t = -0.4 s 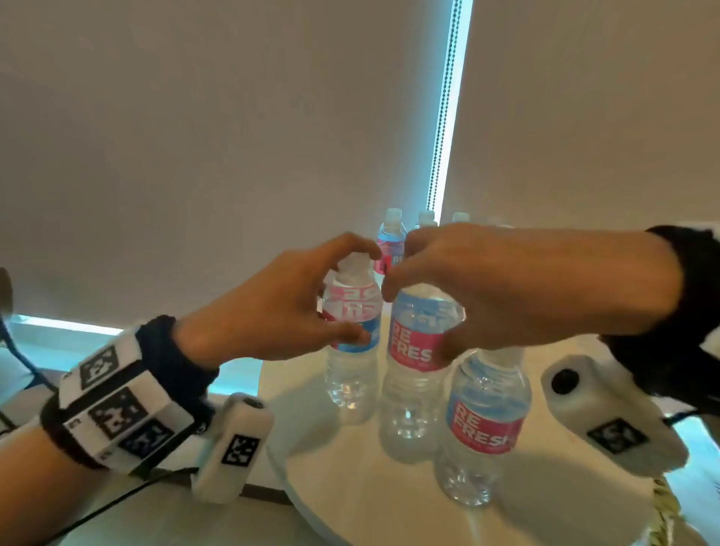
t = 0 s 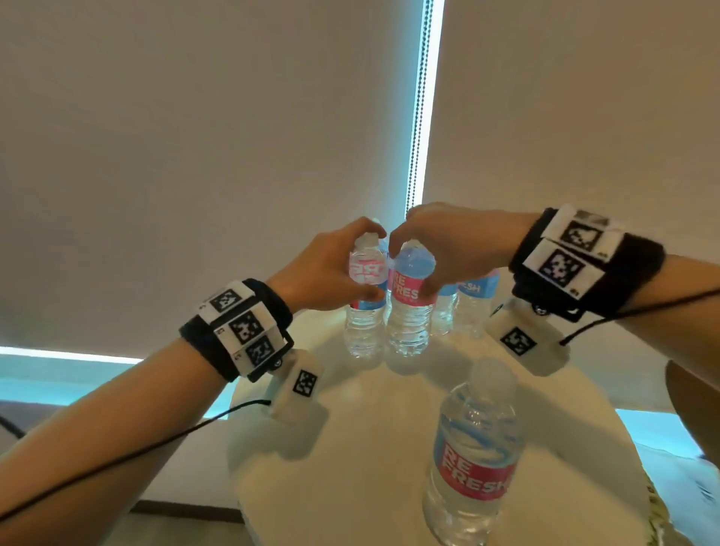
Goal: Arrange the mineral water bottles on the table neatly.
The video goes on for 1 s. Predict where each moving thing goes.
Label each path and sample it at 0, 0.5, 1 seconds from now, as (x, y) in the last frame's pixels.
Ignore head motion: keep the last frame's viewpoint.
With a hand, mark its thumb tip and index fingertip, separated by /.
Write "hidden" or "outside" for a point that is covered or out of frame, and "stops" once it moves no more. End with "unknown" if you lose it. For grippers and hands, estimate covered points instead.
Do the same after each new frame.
left hand: (382, 294)/(384, 237) (378, 296)/(376, 239) (378, 302)/(362, 239)
right hand: (418, 298)/(387, 253) (406, 302)/(389, 255) (406, 311)/(385, 252)

